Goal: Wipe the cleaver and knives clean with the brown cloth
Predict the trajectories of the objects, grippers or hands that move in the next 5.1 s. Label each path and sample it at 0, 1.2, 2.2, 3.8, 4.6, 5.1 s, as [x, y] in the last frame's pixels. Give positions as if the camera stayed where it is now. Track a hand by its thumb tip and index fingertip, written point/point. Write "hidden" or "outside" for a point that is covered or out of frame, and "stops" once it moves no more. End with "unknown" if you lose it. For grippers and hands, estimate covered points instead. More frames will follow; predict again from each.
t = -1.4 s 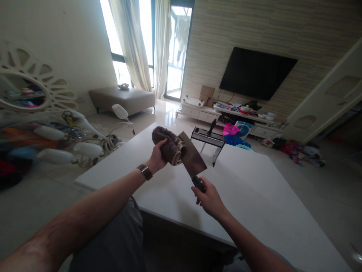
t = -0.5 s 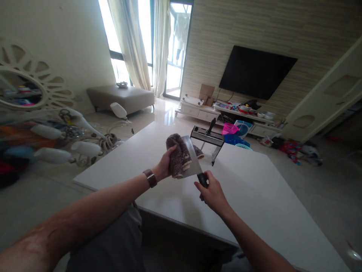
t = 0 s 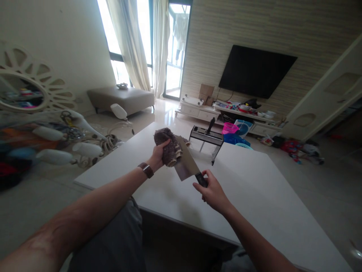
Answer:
brown cloth: hidden [182, 157] [190, 170] [218, 166] [230, 161] [221, 171]
black-handled cleaver: [187, 162] [197, 157] [198, 179] [205, 159] [210, 166] [197, 176]
right hand: [194, 183]/[201, 180] [200, 178]/[206, 176] [203, 170]/[200, 169] [214, 165]/[211, 163] [225, 161]/[225, 159] [218, 177]/[218, 168]

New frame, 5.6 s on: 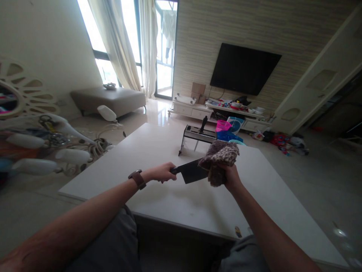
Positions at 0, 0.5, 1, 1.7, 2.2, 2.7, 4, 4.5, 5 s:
brown cloth: [219, 159] [213, 170] [218, 162] [218, 161] [210, 166] [220, 162] [220, 158] [220, 158] [207, 166]
black-handled cleaver: [193, 171] [189, 177] [193, 174] [197, 160] [203, 155] [202, 163] [203, 164] [194, 143] [213, 148]
left hand: [176, 180]/[174, 177] [176, 179]/[171, 178] [180, 178]/[175, 179] [184, 173]/[179, 174] [192, 178]/[189, 180] [193, 179]/[189, 179] [189, 167]/[193, 177] [190, 164]/[184, 163] [196, 184]/[194, 179]
right hand: [216, 164]/[218, 158] [211, 175]/[212, 168] [215, 164]/[217, 159] [218, 161]/[215, 157] [208, 163]/[205, 161] [215, 159]/[216, 158] [216, 160]/[217, 157] [219, 158]/[216, 154] [204, 165]/[208, 161]

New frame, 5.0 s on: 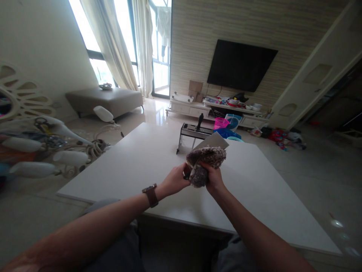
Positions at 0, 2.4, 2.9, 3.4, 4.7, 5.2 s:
brown cloth: [204, 162] hidden [220, 165] [202, 174] [190, 183] [191, 183]
black-handled cleaver: [209, 145] [147, 161] [152, 164] stops
left hand: [193, 180]/[191, 176] [142, 176]/[133, 183] [151, 183]/[143, 188] [172, 166]/[177, 176] [178, 177]/[178, 180] [177, 189]/[178, 186]

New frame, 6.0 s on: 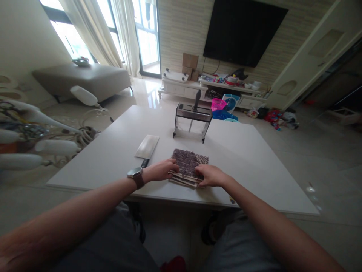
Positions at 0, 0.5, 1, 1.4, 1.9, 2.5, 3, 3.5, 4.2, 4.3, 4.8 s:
brown cloth: [188, 167] [187, 169] [186, 169] [186, 169] [185, 177] [172, 172] [163, 156] [191, 155] [193, 155] [194, 155] [193, 148]
left hand: [170, 174]/[177, 176] [178, 176]/[184, 167] [172, 166]/[175, 157] [171, 168]/[172, 158] [175, 166]/[176, 164] [171, 159]/[176, 155] [159, 150]/[168, 139] [172, 152]/[175, 143] [175, 157]/[178, 145] [173, 151]/[177, 146] [176, 151]/[181, 148]
right hand: [199, 187]/[199, 178] [192, 178]/[193, 177] [198, 163]/[196, 158] [195, 167]/[194, 158] [194, 169]/[197, 168] [196, 154]/[193, 156] [198, 152]/[193, 156] [214, 142]/[195, 143] [224, 140]/[201, 142] [226, 140]/[203, 141] [231, 138]/[208, 135]

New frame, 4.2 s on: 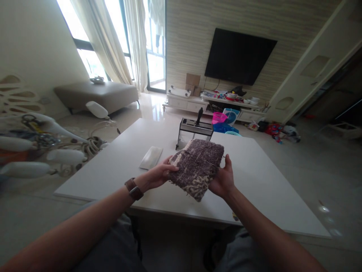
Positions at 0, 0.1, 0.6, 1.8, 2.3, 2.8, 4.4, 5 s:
brown cloth: [196, 168] [197, 168] [196, 161] [205, 162] [207, 162] [217, 157] hidden [212, 170]
black-handled honing steel: [197, 123] [197, 123] [197, 123] [197, 123] [198, 114] [204, 92] [205, 163] [204, 166]
left hand: [179, 169]/[182, 158] [177, 164]/[180, 159] [179, 164]/[184, 161] [195, 124]/[192, 117] [203, 105]/[201, 103] [198, 73]/[191, 77] [192, 179]/[190, 179] [191, 181]/[189, 182]
right hand: [225, 154]/[203, 155] [227, 154]/[206, 155] [232, 153]/[210, 150] [214, 156]/[208, 153] [217, 155]/[210, 152] [230, 152]/[223, 148] unknown

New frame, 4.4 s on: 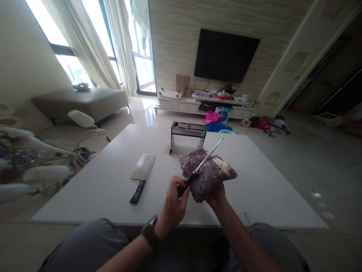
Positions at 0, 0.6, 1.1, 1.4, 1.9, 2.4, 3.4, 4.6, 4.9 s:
brown cloth: hidden [207, 176] [201, 174] [203, 173] [201, 176] [211, 170] [205, 174] [207, 172] [223, 166]
black-handled honing steel: [199, 168] [199, 172] [202, 179] [201, 183] [200, 180] [205, 180] [196, 170] [200, 182] [203, 181]
left hand: [187, 188]/[185, 187] [186, 190]/[184, 191] [191, 196]/[192, 192] [194, 195]/[191, 191] [196, 196]/[196, 196] [193, 193]/[188, 197] [187, 185]/[184, 187] [194, 193]/[188, 199] [191, 192]/[186, 198]

